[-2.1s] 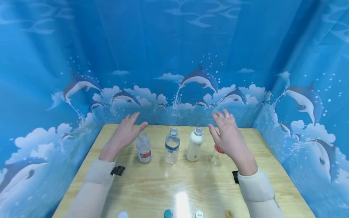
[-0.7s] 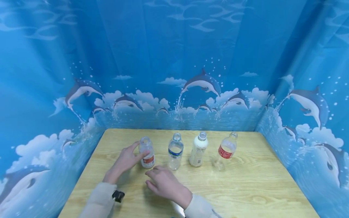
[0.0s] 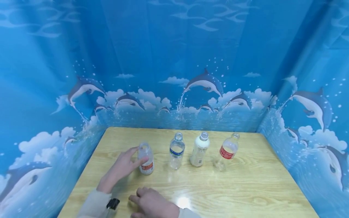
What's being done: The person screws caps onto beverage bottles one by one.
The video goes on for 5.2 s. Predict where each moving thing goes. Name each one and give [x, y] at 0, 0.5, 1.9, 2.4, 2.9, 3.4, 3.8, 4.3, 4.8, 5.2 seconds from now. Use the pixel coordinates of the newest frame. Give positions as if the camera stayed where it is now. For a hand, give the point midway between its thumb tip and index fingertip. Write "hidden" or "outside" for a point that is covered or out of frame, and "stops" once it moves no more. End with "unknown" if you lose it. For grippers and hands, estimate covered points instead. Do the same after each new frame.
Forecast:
translucent bottle with red and white label: [146, 160] [146, 164] [147, 166] [151, 170] stops
plain white cap: hidden hidden [164, 158] [152, 154] [151, 154] stops
left hand: [143, 151] [142, 155] [146, 157] [150, 161] stops
right hand: [128, 208] [126, 217] [164, 161] [153, 156] [150, 158] [149, 158] [150, 159] [148, 158] stops

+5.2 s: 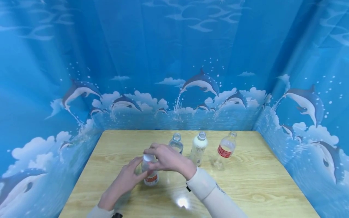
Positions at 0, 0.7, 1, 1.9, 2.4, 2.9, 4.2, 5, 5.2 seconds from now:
translucent bottle with red and white label: [151, 173] [150, 171] [150, 171] [150, 172] [150, 171] [150, 172] [150, 172] [147, 158] [147, 155]
plain white cap: [148, 157] [148, 156] [148, 156] [149, 156] [148, 157] [148, 157] [148, 157] [145, 142] [145, 139]
left hand: [149, 163] [149, 162] [149, 162] [149, 163] [149, 162] [150, 162] [149, 162] [145, 148] [144, 145]
right hand: [146, 160] [145, 159] [146, 159] [146, 160] [146, 156] [147, 160] [145, 161] [142, 143] [141, 140]

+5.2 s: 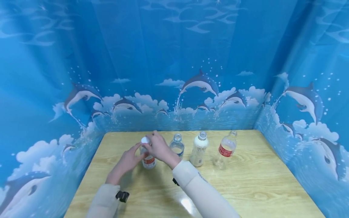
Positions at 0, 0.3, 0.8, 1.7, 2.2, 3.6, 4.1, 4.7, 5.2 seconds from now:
clear bottle with blue label: [177, 151] [177, 151] [177, 151] [177, 151] [177, 151] [177, 151] [178, 156] [179, 162] [180, 168]
left hand: [145, 147] [144, 146] [142, 143] [155, 137] [167, 136] [176, 141] [176, 144] [177, 151] [178, 157]
right hand: [142, 141] [144, 140] [148, 141] [169, 146] [175, 146] [180, 151] [181, 159] [179, 177] [175, 201]

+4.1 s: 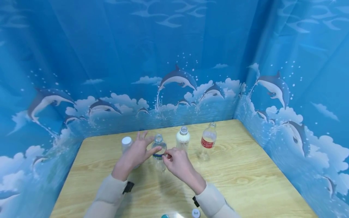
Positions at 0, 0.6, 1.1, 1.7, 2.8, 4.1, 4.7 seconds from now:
clear bottle with blue label: [159, 154] [160, 160] [161, 166] stops
teal cap: [165, 216] [165, 216] [165, 216] hidden [174, 190] [161, 151] [161, 151]
left hand: [158, 143] [159, 149] [160, 155] [161, 157] [160, 158] [161, 158] [163, 160]
right hand: [163, 156] [163, 174] [161, 199] [159, 214] [172, 194] [159, 153] [159, 155]

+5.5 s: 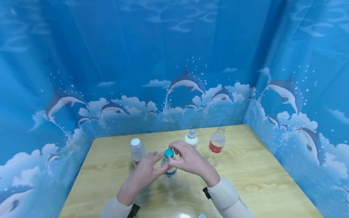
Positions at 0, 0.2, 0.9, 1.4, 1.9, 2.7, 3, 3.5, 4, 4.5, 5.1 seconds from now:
clear bottle with blue label: [170, 171] [169, 171] [170, 172] [170, 173] [170, 168] [167, 152] [167, 151] stops
teal cap: [169, 154] [169, 154] [169, 155] [170, 155] [169, 151] [167, 135] stops
cream white bottle: [191, 143] [191, 143] [191, 143] [191, 143] [191, 143] [191, 143] [191, 143] [191, 143] [191, 143] [191, 143] [189, 150]
left hand: [168, 159] [169, 160] [169, 160] [169, 161] [171, 157] [166, 141] [166, 139] [164, 142] [166, 159] [183, 153] [189, 141]
right hand: [168, 155] [169, 157] [167, 156] [171, 159] [169, 153] [166, 134] [167, 133] [173, 135] [181, 137] [191, 138] [195, 138]

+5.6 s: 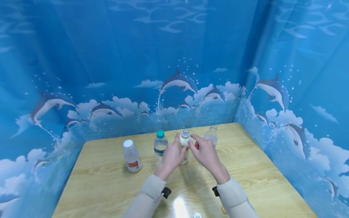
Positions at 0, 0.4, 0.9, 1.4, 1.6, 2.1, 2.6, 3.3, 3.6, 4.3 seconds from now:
cream white bottle: [184, 148] [185, 151] [183, 162] [183, 170] stops
white cap with printed logo: [197, 216] [197, 216] [197, 216] [197, 216] [197, 216] [197, 216] [195, 213] [196, 153] [185, 151] [183, 152]
left hand: [184, 139] [184, 142] [182, 152] [181, 161] stops
right hand: [189, 139] [192, 145] [192, 173] [193, 212] outside outside [191, 215] [193, 156] [183, 154] [182, 155]

